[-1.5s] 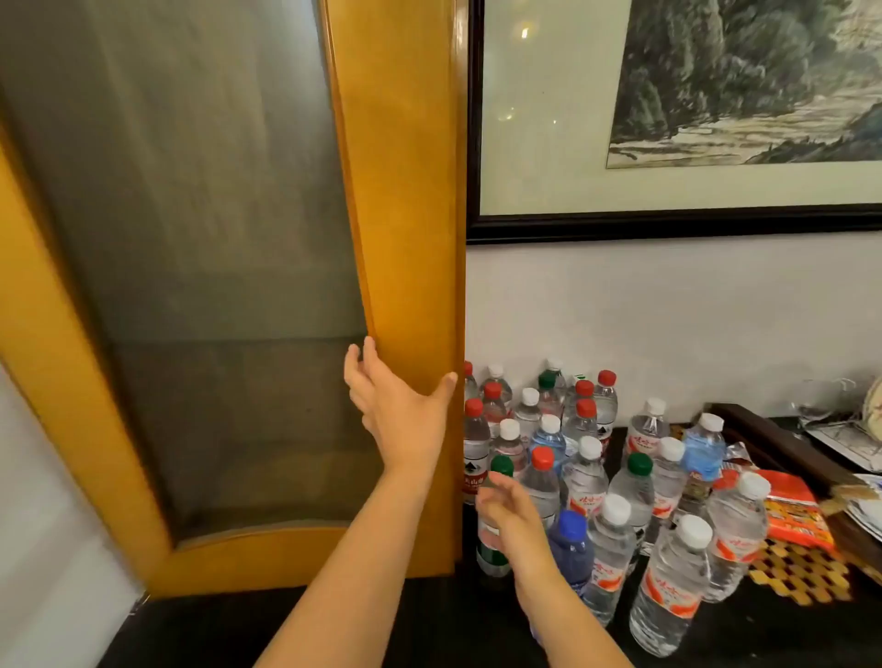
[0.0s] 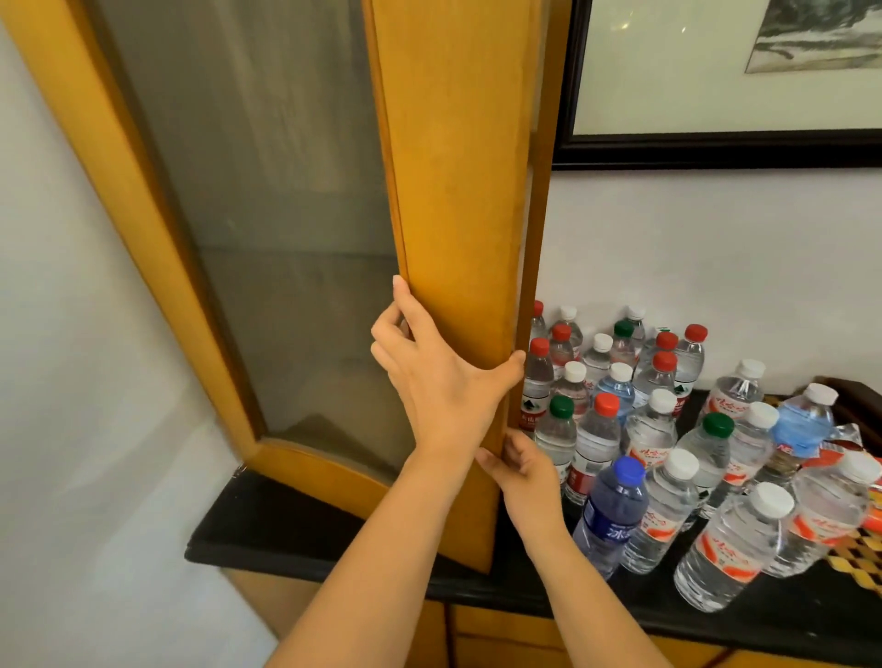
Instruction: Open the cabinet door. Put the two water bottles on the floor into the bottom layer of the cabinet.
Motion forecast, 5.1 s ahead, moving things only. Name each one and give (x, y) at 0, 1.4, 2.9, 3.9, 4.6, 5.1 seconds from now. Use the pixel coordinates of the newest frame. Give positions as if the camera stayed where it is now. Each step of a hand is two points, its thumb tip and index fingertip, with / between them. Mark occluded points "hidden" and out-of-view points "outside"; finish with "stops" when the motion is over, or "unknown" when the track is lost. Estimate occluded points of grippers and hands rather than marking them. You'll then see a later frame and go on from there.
wooden cabinet door with glass panel: (324, 269) (209, 374) (82, 495) stops
left hand: (524, 346)/(395, 276) outside outside outside outside outside
right hand: (474, 451)/(485, 427) outside outside outside outside outside

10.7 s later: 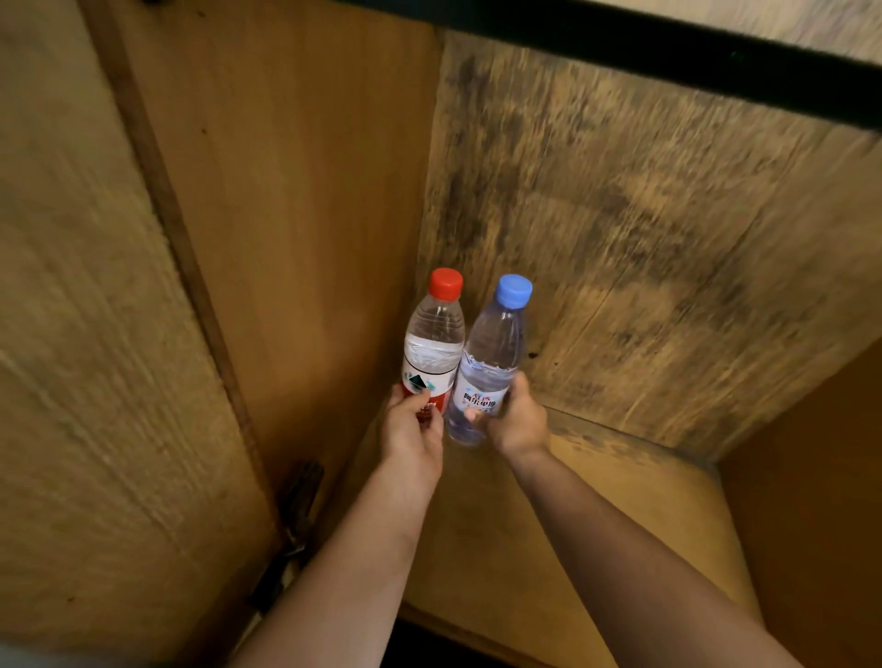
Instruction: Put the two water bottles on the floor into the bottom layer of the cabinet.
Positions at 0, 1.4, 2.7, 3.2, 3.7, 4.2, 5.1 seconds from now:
red-capped water bottle with red and white label: (433, 351) (428, 313) (420, 317) stops
pale purple water bottle with light blue cap: (488, 361) (479, 329) (471, 326) stops
left hand: (433, 395)/(410, 375) (439, 364)/(418, 342) outside outside outside outside outside
right hand: (460, 411)/(492, 378) (457, 375)/(491, 356) outside unknown

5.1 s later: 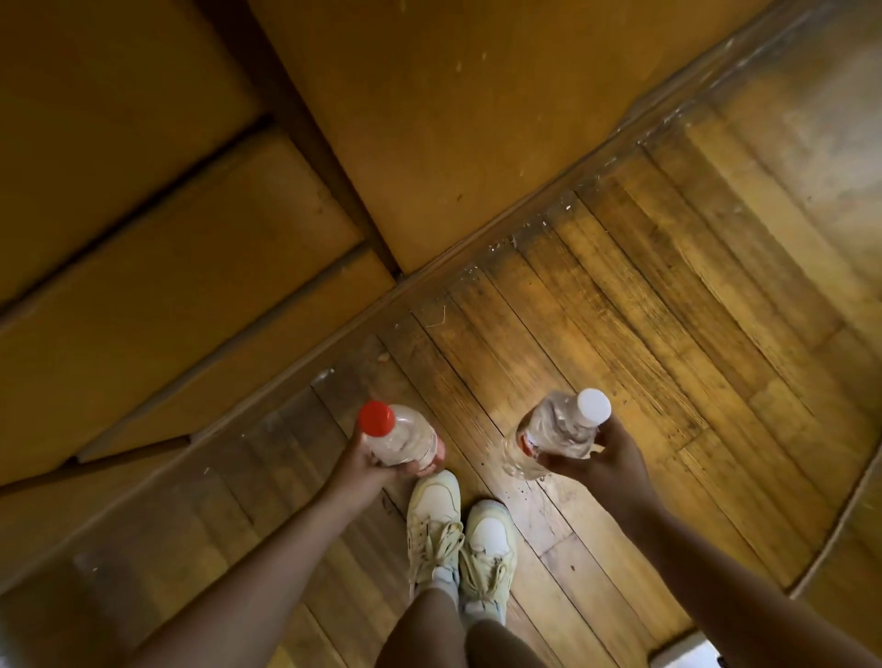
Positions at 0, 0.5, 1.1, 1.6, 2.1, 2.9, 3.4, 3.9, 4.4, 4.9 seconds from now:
left hand: (416, 474)/(402, 428) outside unknown

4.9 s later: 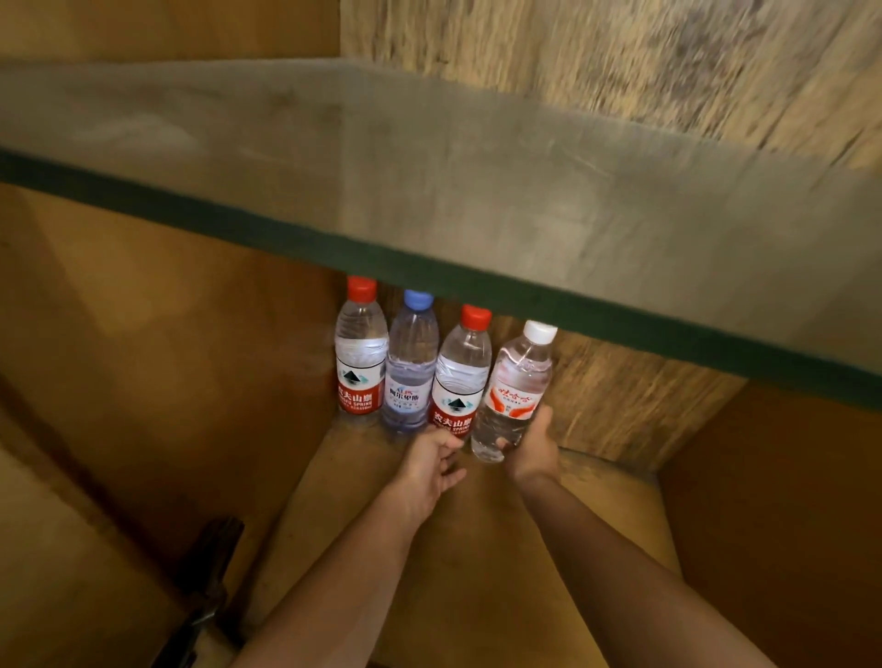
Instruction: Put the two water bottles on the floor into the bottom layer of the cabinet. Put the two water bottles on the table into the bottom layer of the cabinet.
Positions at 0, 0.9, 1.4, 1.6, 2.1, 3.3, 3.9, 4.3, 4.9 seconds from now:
blue water bottle with dark blue label: outside outside outside outside outside outside outside (552, 574) (543, 577)
white-capped water bottle with orange-red label: outside outside outside outside outside outside outside outside (699, 656)
left hand: (464, 451)/(459, 424) (474, 461)/(447, 405) (512, 571)/(531, 545) outside outside outside outside (589, 634)/(536, 531) (574, 662)/(524, 550)
right hand: (504, 430)/(525, 417) (488, 455)/(529, 394) (585, 595)/(569, 544) outside outside outside outside outside/(752, 602) outside/(713, 598)

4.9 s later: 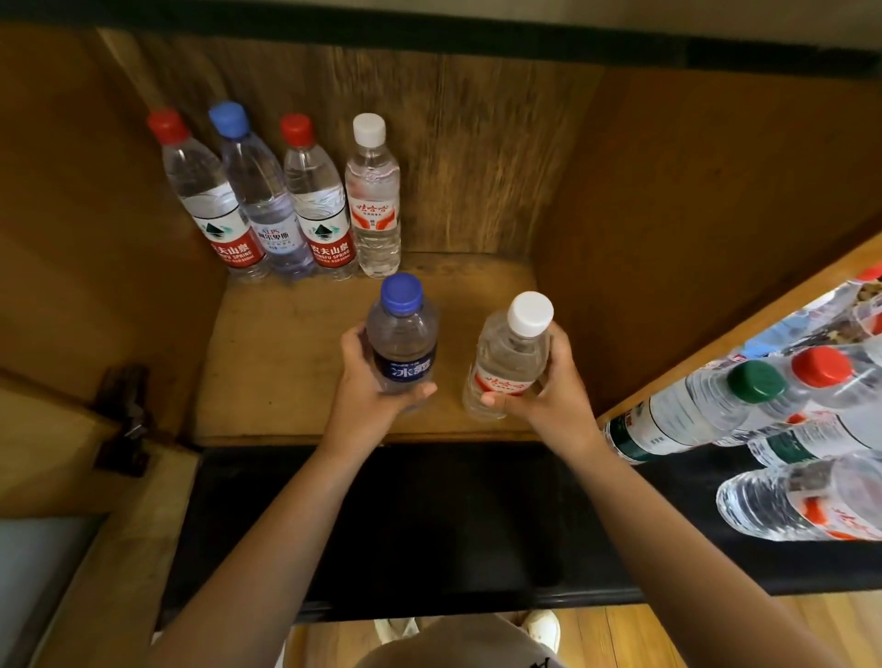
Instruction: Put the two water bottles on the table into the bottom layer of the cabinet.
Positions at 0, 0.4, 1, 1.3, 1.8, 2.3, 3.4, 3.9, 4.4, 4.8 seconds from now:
blue water bottle with dark blue label: (402, 342) (402, 342) (436, 246) (434, 219) (432, 214) (431, 200) stops
white-capped water bottle with orange-red label: (507, 357) (507, 357) (489, 257) (485, 228) (483, 219) (480, 210) stops
green-capped water bottle with green and white label: (689, 412) (689, 412) (689, 412) (689, 412) (689, 412) (689, 412) (689, 412) (689, 412) (689, 412) (724, 427)
white-capped water bottle with orange-red label: (806, 500) (806, 500) (806, 500) (806, 500) (806, 500) (806, 500) (806, 500) (806, 500) (806, 500) (801, 482)
left hand: (431, 388)/(383, 326) (426, 378)/(382, 347) (447, 291)/(414, 268) (447, 265)/(411, 244) (439, 290)/(399, 258) (444, 269)/(437, 232) (428, 289)/(434, 267) (525, 421)/(548, 401) (703, 467)/(656, 391) (769, 402)/(733, 361)
right hand: (478, 398)/(521, 319) (461, 402)/(516, 351) (461, 295)/(503, 259) (459, 262)/(495, 232) (461, 278)/(501, 240) (460, 277)/(497, 230) (465, 296)/(493, 235) (628, 492)/(618, 481) (864, 561)/outside (818, 522)/outside

